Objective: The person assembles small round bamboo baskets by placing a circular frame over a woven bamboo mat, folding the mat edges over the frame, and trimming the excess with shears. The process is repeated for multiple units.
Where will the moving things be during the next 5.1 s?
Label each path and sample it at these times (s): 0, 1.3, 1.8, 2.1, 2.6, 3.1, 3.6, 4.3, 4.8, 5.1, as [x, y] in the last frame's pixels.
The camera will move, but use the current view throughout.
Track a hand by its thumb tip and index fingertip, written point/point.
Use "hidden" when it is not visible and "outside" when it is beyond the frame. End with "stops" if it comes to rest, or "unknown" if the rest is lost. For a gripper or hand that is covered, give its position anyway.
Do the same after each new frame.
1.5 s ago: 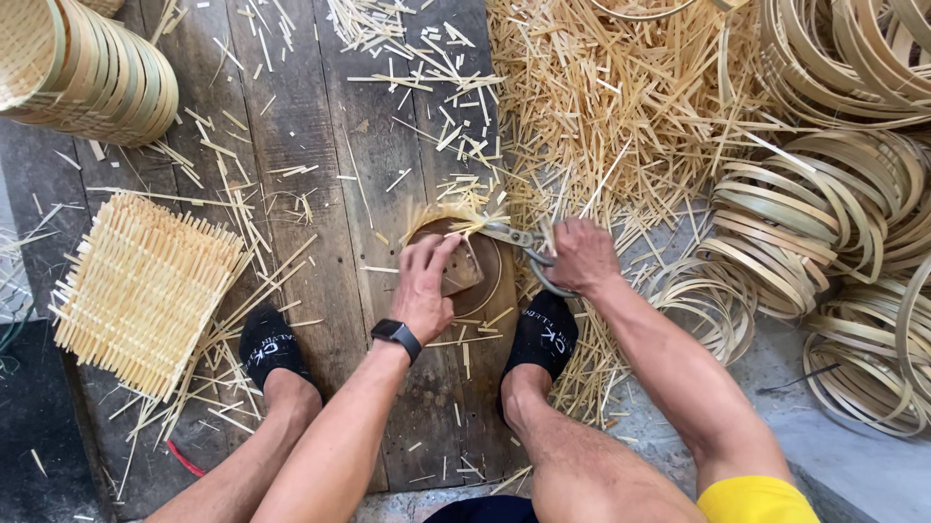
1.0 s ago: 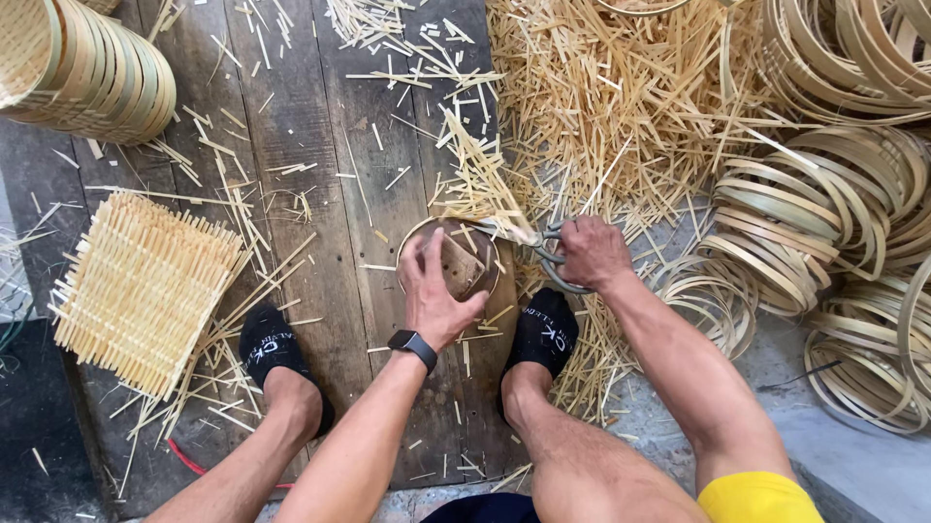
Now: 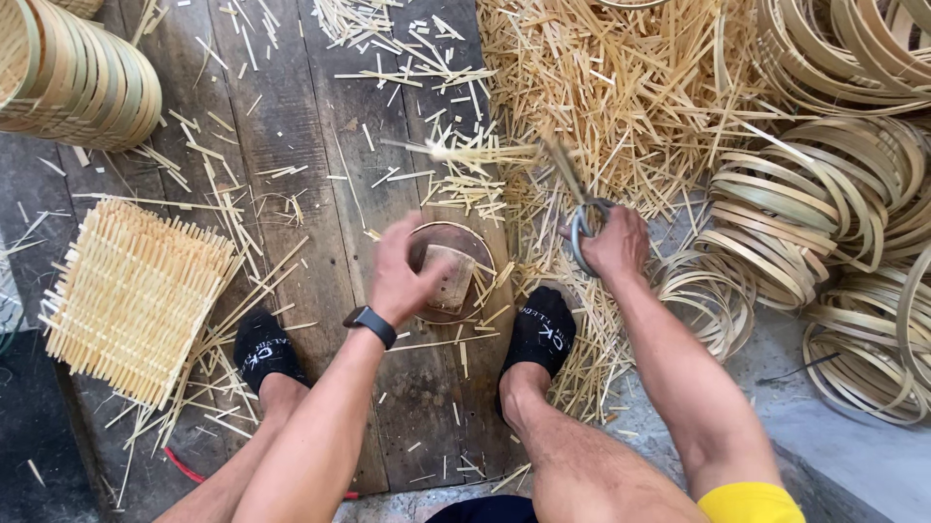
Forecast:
metal shears: [579, 203] [595, 217] [595, 217] [595, 217] [596, 256] [536, 267] [599, 233] stops
round wooden mold with block handle: [447, 273] [450, 280] [444, 263] [437, 274] [441, 279] [444, 278] [475, 290] [464, 300] [517, 311] [486, 326]
small round bamboo basket: [445, 273] [450, 282] [443, 264] [435, 274] [438, 283] [443, 281] [454, 265] [442, 279] [373, 301] outside
left hand: [451, 267]/[425, 219] [407, 276]/[403, 276] [435, 303]/[439, 301] [406, 306]/[411, 299] [406, 290]/[409, 290] [413, 290]/[417, 291] [432, 292]/[425, 270] [430, 274]/[430, 261] [339, 293]/[341, 294] [373, 249]/[374, 230]
right hand: [568, 236]/[603, 223] [494, 282]/[499, 280] [481, 288]/[484, 294] [541, 253]/[551, 249] [601, 296]/[608, 284] [562, 275]/[570, 272] [517, 284]/[557, 233] [453, 336]/[487, 275] [525, 333]/[544, 274] [508, 342]/[514, 279]

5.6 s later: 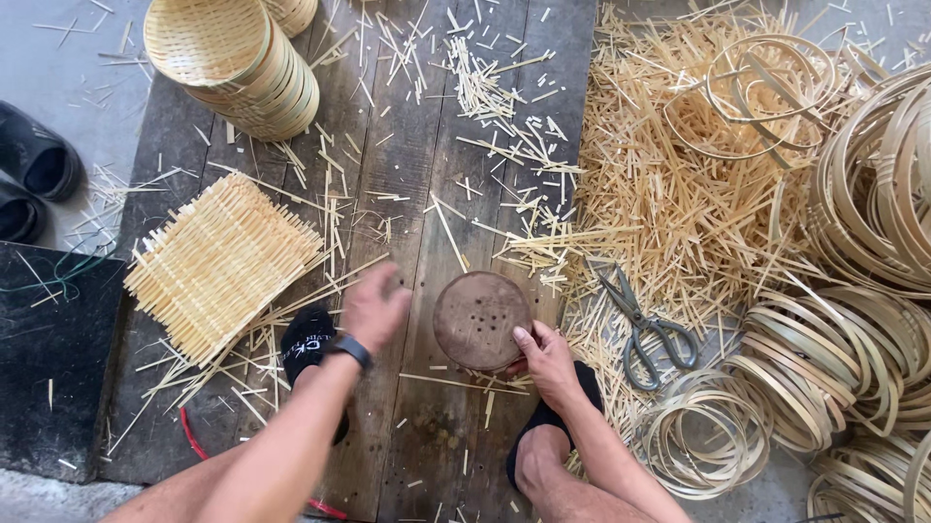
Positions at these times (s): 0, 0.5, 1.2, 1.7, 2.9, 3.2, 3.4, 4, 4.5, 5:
woven bamboo mat piece: [223, 266] [231, 244] [490, 308] [487, 308] [496, 306] stops
thin bamboo ring: hidden hidden hidden hidden hidden hidden [690, 429] [667, 445] [577, 439] [528, 344]
left hand: [404, 295]/[392, 270] [245, 278]/[246, 267] [495, 372]/[502, 338] [440, 306]/[434, 293] [396, 259]/[374, 243] [402, 261]/[383, 243] [419, 269]/[403, 250] [608, 268]/[624, 299] [512, 275]/[516, 348] [468, 263]/[493, 281]
right hand: [518, 331]/[510, 334] [536, 343]/[524, 351] [540, 323]/[543, 312] [540, 322]/[545, 311] [741, 405]/[746, 390] [726, 402]/[729, 399] [707, 409]/[704, 396] [673, 374]/[679, 357] [534, 350]/[540, 340] [625, 302]/[592, 320]

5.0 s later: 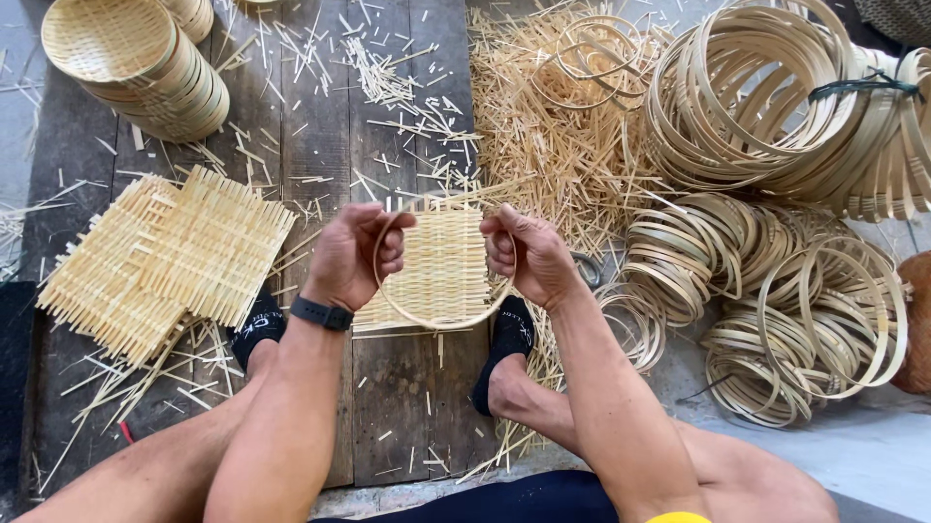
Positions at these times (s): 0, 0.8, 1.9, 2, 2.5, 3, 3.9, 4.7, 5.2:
woven bamboo mat piece: [429, 266] [429, 266] [429, 266] [429, 266] [429, 266] [429, 266] [411, 247] [411, 264] [425, 244]
thin bamboo ring: [444, 263] [426, 264] [410, 266] [409, 266] [410, 269] [411, 268] [414, 259] [411, 275] hidden
left hand: [379, 204]/[404, 218] [372, 218]/[373, 240] [364, 259]/[361, 252] [364, 261]/[361, 254] [365, 265]/[360, 257] [368, 264]/[364, 256] [404, 212]/[403, 215] [395, 217]/[386, 243] [410, 253]/[397, 242]
right hand: [510, 209]/[489, 232] [484, 212]/[489, 246] [451, 257]/[456, 251] [452, 256]/[456, 250] [452, 258]/[455, 252] [449, 258]/[459, 246] [413, 216]/[411, 210] [422, 219]/[428, 247] [566, 198]/[588, 213]

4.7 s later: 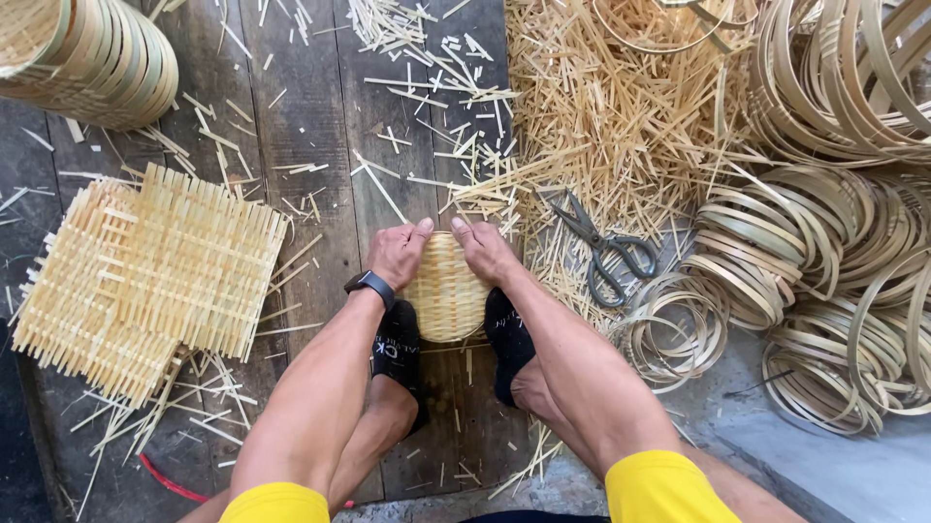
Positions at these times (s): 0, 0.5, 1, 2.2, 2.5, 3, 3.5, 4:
metal shears: [602, 248] [602, 248] [597, 254] [551, 295] [528, 282] [531, 272] [530, 268] [524, 270]
round wooden mold with block handle: hidden hidden [434, 296] [453, 282] [467, 280] [470, 291] stops
woven bamboo mat piece: [445, 286] [457, 279] [445, 293] [450, 276] [463, 276] [461, 283] stops
left hand: [425, 222]/[416, 247] [444, 282]/[428, 269] [439, 325]/[399, 283] [475, 305]/[432, 251] [486, 309]/[451, 252] [466, 326]/[470, 256] [480, 322]/[443, 260] [475, 324]/[444, 259]
right hand: [457, 219]/[465, 247] [649, 224]/[676, 237] [601, 292]/[628, 261] [545, 317]/[573, 302] [552, 296]/[566, 284] [558, 277]/[568, 272] [551, 277]/[567, 272] [547, 290]/[563, 273]

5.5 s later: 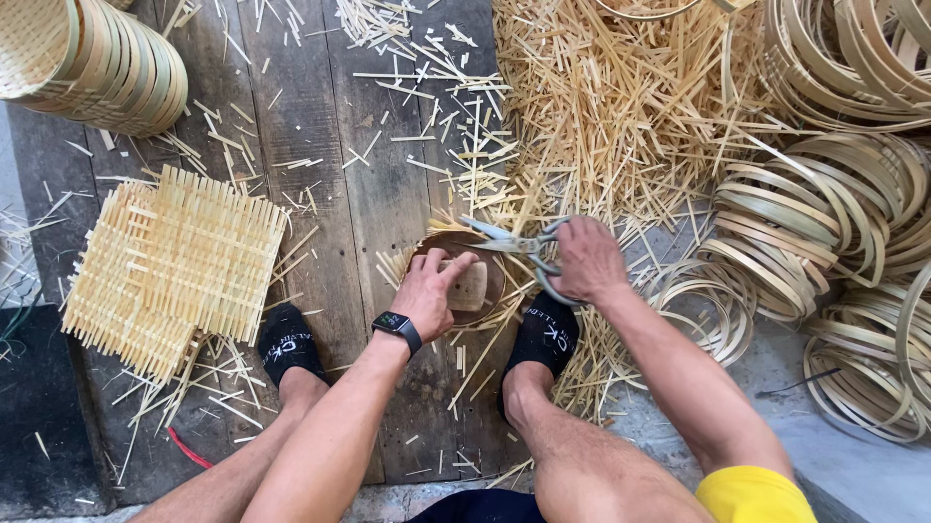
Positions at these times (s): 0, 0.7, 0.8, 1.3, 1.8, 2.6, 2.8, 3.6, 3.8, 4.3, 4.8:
metal shears: [527, 247] [537, 248] [531, 243] [535, 242] [522, 241] [612, 223] stops
round wooden mold with block handle: [464, 282] [458, 271] [459, 269] [456, 268] [462, 277] [466, 288] [474, 289] [464, 285] [462, 276] [458, 257] [478, 270]
woven bamboo mat piece: [457, 276] [452, 267] [453, 264] [452, 265] [456, 273] [471, 273] [478, 275] [464, 285] [465, 282] [458, 258] [459, 250]
left hand: [436, 306]/[470, 253] [459, 313]/[449, 238] [460, 310]/[456, 236] [471, 293]/[426, 232] [451, 307]/[467, 240] [462, 243]/[459, 232] [470, 244]/[468, 231] [426, 278]/[413, 271] [425, 277]/[425, 273] [442, 294]/[449, 292] [457, 265]/[446, 245]
right hand: [555, 263]/[567, 243] [569, 251]/[575, 248] [558, 255]/[570, 240] [550, 261]/[574, 233] [545, 259]/[564, 234] [518, 273]/[525, 250] [507, 264]/[509, 259] [504, 281]/[516, 278] [507, 285]/[508, 277] [495, 280]/[494, 289] [469, 294]/[491, 261]

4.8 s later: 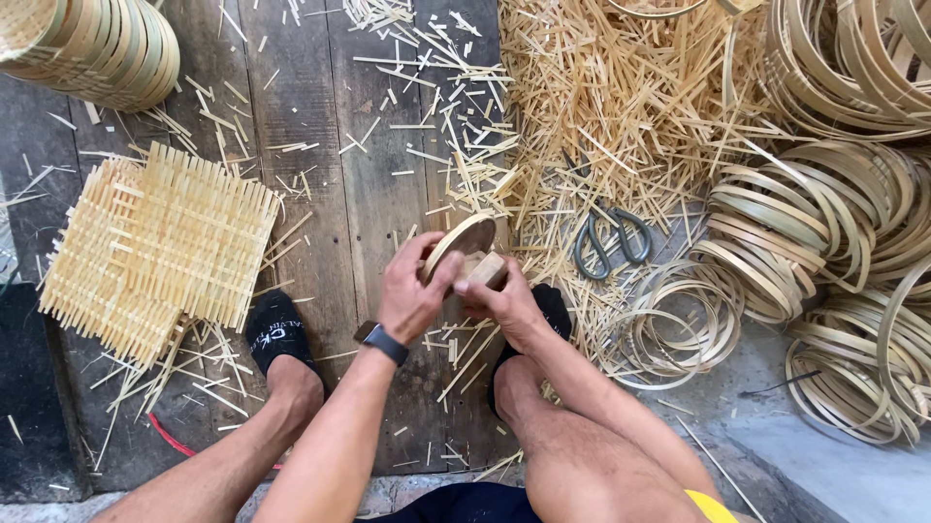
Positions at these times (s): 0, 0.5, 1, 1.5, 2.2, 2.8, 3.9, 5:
round wooden mold with block handle: [474, 261] [479, 261] [469, 268] [480, 295] [509, 293] [493, 304] [417, 270] hidden
woven bamboo mat piece: [455, 243] [470, 238] [459, 242] [412, 281] [403, 273] outside hidden hidden
woven bamboo mat piece: [202, 237] [202, 237] [202, 237] [202, 237] [202, 237] [202, 237] [309, 195] [430, 257]
left hand: [454, 255]/[443, 237] [457, 234]/[456, 228] [445, 226]/[443, 228] [383, 234]/[386, 235] [372, 295]/[370, 297] [368, 207]/[376, 208] [321, 273]/[328, 238] [440, 274]/[500, 216]
right hand: [463, 286]/[486, 255] [461, 277]/[487, 260] [448, 291]/[484, 257] [489, 316]/[490, 271] [531, 311]/[531, 273] [511, 322]/[512, 278] [518, 247]/[492, 244] [486, 296]/[501, 277]

